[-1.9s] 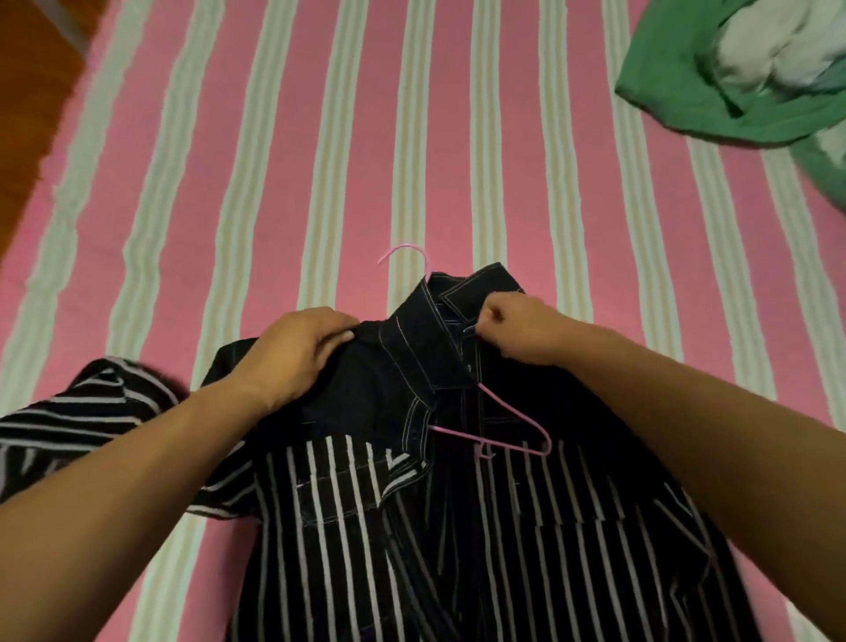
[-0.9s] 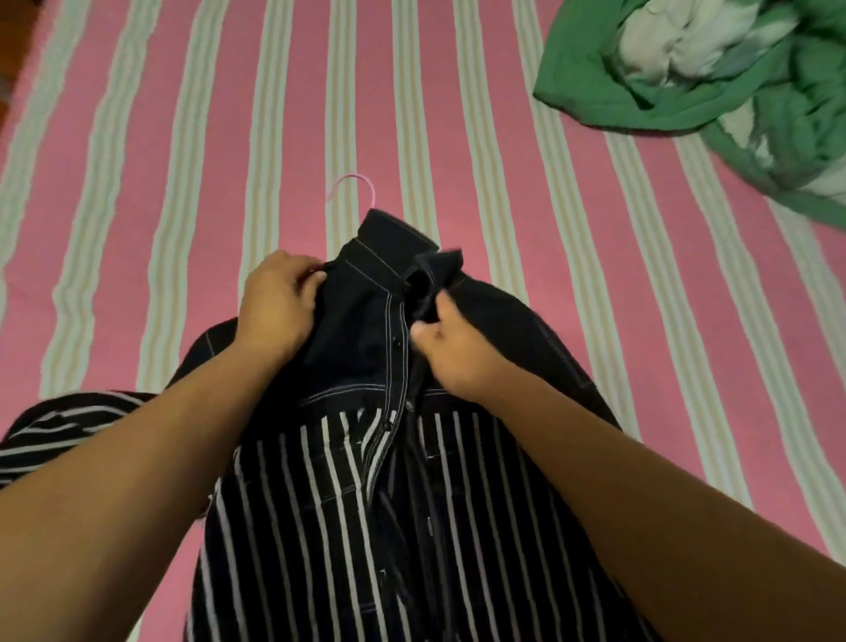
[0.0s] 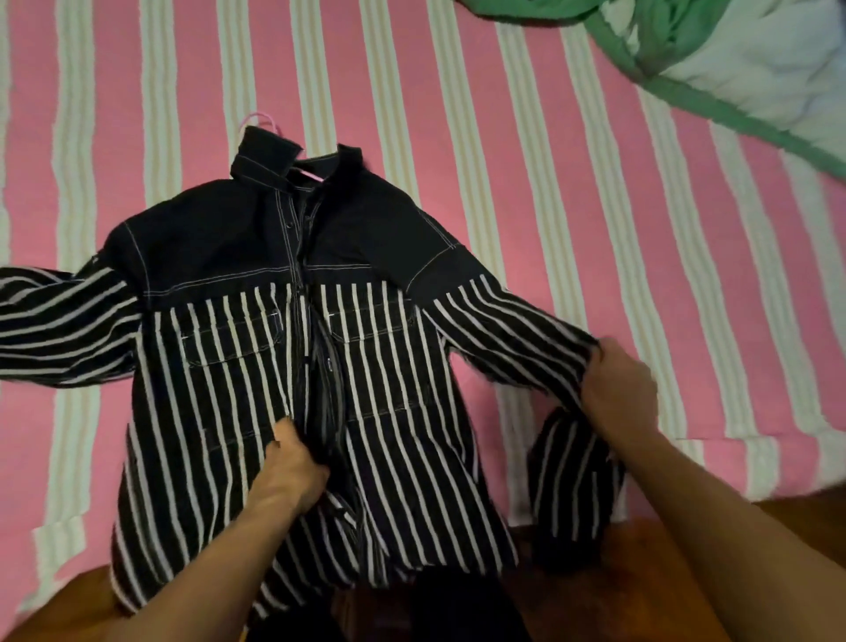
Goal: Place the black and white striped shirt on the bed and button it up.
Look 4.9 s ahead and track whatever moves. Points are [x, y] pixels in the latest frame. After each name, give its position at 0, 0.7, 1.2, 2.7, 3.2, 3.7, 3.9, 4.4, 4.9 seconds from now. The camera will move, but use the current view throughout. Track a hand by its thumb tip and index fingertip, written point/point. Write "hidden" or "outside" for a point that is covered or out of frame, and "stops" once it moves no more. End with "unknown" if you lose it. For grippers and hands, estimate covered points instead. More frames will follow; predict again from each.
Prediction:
black and white striped shirt: [311, 371] [310, 388] [272, 442] [312, 478] [309, 518] [308, 523] [309, 515] [298, 513] [304, 532]
left hand: [322, 466]/[295, 434] [157, 586]/[107, 611] outside/[52, 628] [266, 565]/[286, 555] [267, 585]/[284, 590] [279, 603]/[287, 581] [288, 597]/[294, 577] [314, 586]/[317, 572] [309, 588]/[311, 599]
right hand: [605, 355]/[597, 365] [458, 461]/[476, 461] [503, 569]/[519, 559] [352, 520]/[362, 521] [336, 597]/[360, 592] [375, 590]/[376, 595] [413, 578]/[409, 567] [386, 592]/[374, 578] [338, 609]/[334, 609]

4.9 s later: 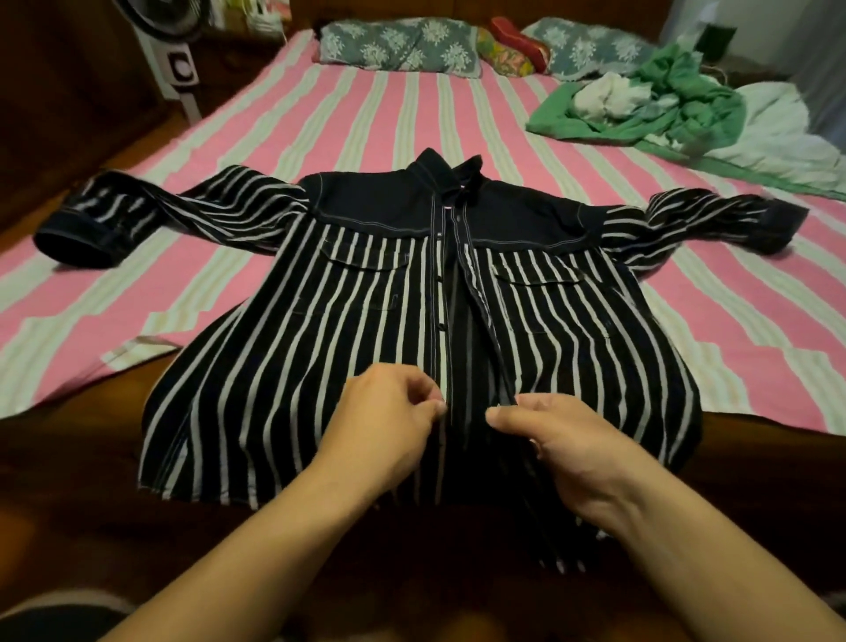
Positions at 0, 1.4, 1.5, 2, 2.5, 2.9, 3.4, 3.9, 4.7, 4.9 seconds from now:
left hand: [445, 392]/[447, 401] [467, 391]/[464, 407] [459, 390]/[462, 400] [447, 398]/[434, 391] [446, 416]/[432, 415] [429, 328]/[440, 335] [423, 335]/[433, 332] [452, 321]/[453, 326] [446, 320]/[457, 319] [448, 320]/[459, 318]
right hand: [485, 418]/[475, 431] [467, 452]/[451, 413] [460, 449]/[451, 413] [455, 419]/[451, 400] [454, 430]/[455, 428] [509, 291]/[499, 294] [483, 344]/[493, 352] [480, 335]/[480, 328] [470, 321]/[463, 320] [467, 320]/[462, 319]

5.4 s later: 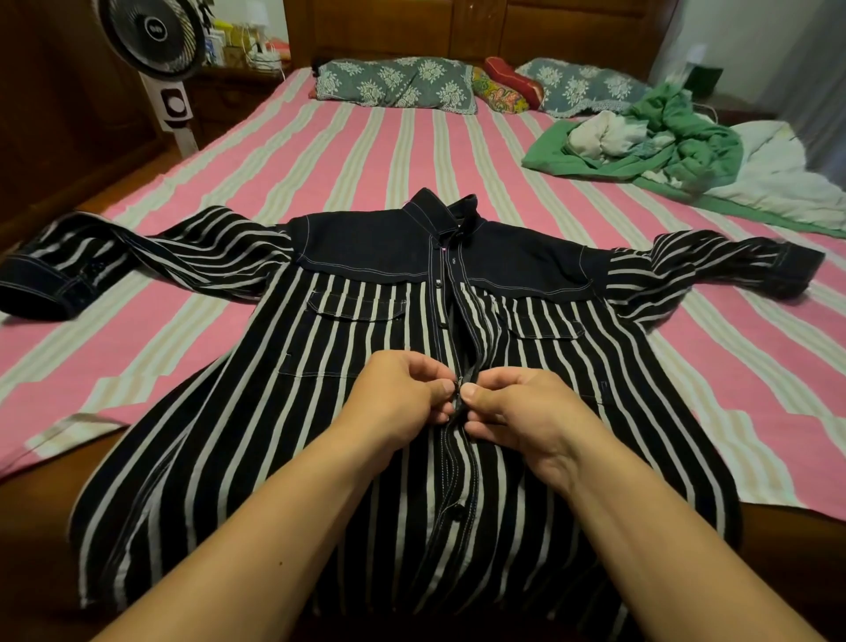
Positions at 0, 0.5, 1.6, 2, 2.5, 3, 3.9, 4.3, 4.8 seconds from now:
black and white striped shirt: [452, 384] [452, 385] [443, 389] [445, 391] [446, 375] [448, 362] stops
left hand: [444, 386]/[455, 384] [453, 365]/[457, 386] [445, 392]/[444, 390] [430, 418]/[458, 418] [422, 367]/[442, 389] [432, 330]/[447, 335] [430, 341]/[440, 336] [437, 341]/[442, 337] [439, 333]/[445, 330]
right hand: [460, 396]/[463, 388] [461, 419]/[457, 396] [448, 401]/[441, 408] [477, 361]/[482, 385] [441, 356]/[460, 345] [466, 328]/[478, 335] [449, 342]/[454, 329] [455, 342]/[456, 332] [455, 340]/[448, 334]

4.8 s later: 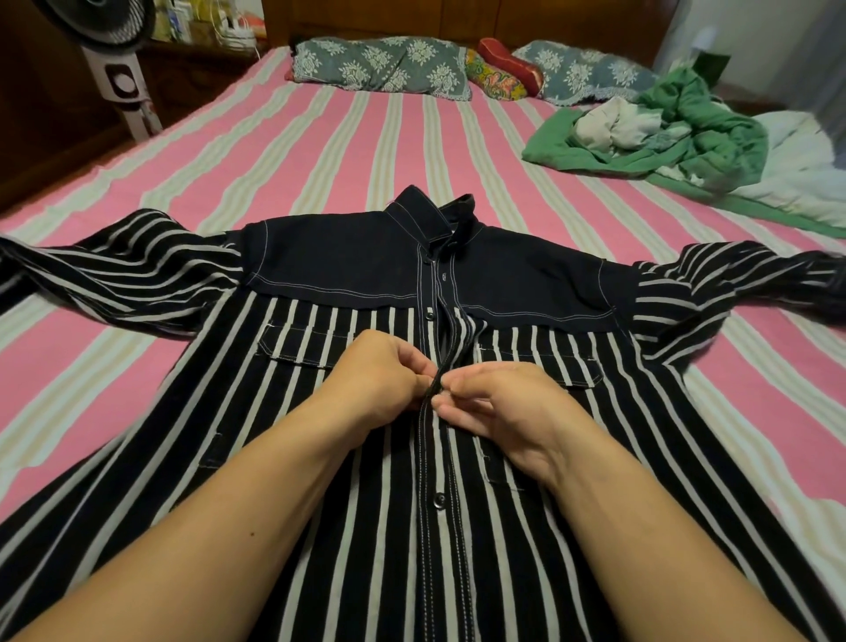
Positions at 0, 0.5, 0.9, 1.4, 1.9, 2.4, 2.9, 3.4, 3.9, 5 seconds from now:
black and white striped shirt: [436, 421] [434, 423] [435, 426] [432, 426] [433, 419] [431, 392] stops
left hand: [429, 383]/[436, 381] [434, 374]/[428, 378] [424, 379]/[411, 360] [429, 377]/[415, 370] [396, 335]/[417, 330] [405, 351]/[411, 363] [430, 324]/[433, 320] [429, 322]/[436, 313] [429, 321]/[440, 317] [445, 298]/[439, 314]
right hand: [449, 395]/[440, 387] [452, 390]/[445, 374] [444, 386]/[447, 384] [439, 382]/[445, 397] [510, 299]/[497, 301] [455, 336]/[461, 334] [446, 326]/[447, 332] [445, 305]/[454, 309] [438, 314]/[437, 314] [455, 347]/[430, 323]

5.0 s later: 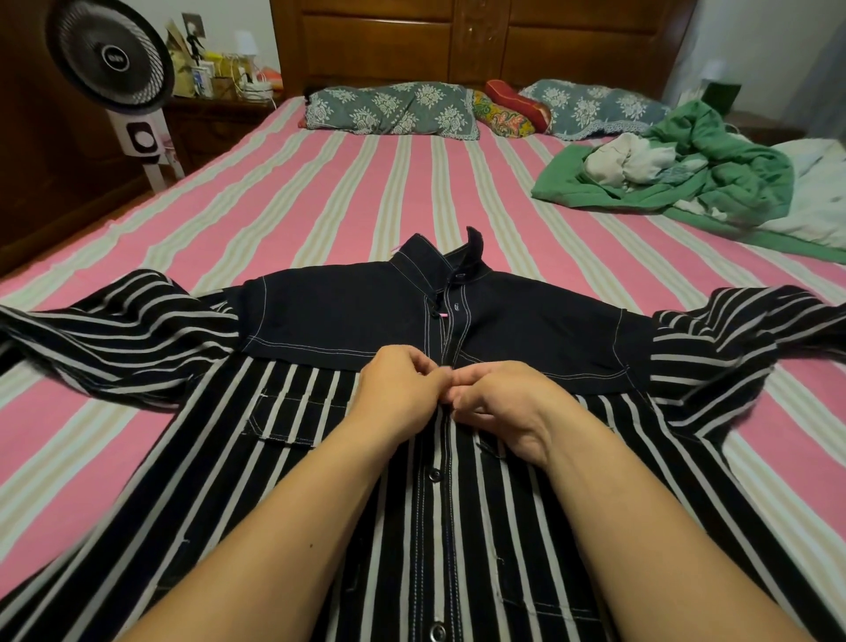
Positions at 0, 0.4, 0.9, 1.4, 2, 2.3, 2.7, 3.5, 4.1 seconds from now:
black and white striped shirt: [436, 466] [435, 467] [435, 469] [438, 465] [437, 461] [432, 449] [429, 422] [439, 404] [439, 406]
left hand: [449, 362]/[443, 379] [434, 374]/[428, 365] [434, 379]/[426, 373] [447, 374]/[415, 377] [439, 387]/[430, 395] [443, 373]/[436, 395] [428, 306]/[422, 320] [434, 323]/[426, 332] [425, 327]/[426, 332]
right hand: [461, 416]/[433, 389] [456, 398]/[445, 378] [445, 383]/[446, 392] [490, 336]/[492, 307] [441, 293]/[453, 295] [454, 302]/[459, 302] [484, 291]/[473, 282] [427, 293]/[446, 328] [458, 300]/[454, 319]

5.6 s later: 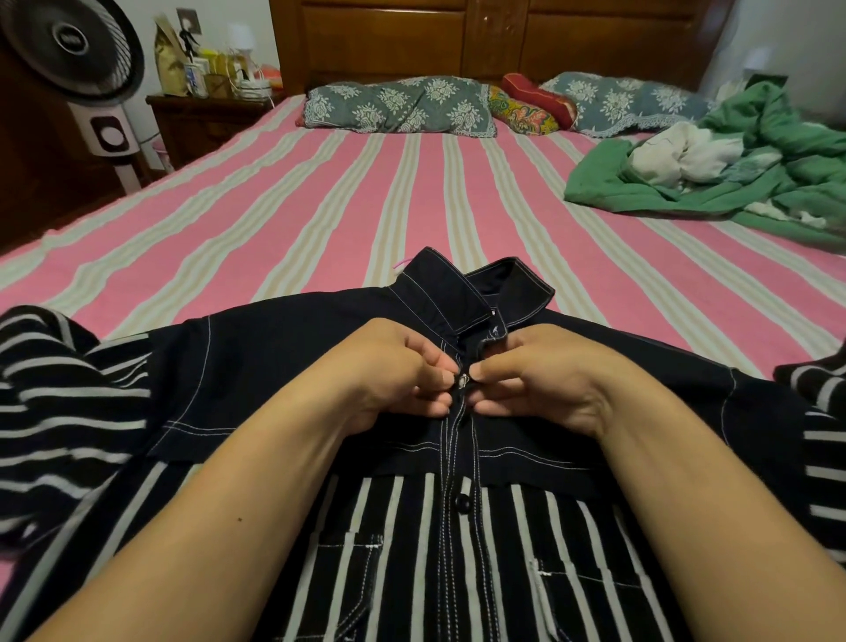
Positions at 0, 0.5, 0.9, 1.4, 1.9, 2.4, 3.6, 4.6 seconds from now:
left hand: [445, 388]/[452, 381] [448, 377]/[449, 380] [438, 384]/[446, 382] [441, 385]/[423, 347] [443, 377]/[432, 390] [413, 303]/[428, 287] [447, 356]/[449, 355] [452, 352]/[459, 347]
right hand: [467, 380]/[465, 369] [469, 380]/[467, 366] [498, 395]/[458, 376] [464, 394]/[460, 378] [538, 300]/[526, 266] [515, 353]/[489, 350] [492, 374]/[484, 367] [464, 348]/[447, 344]

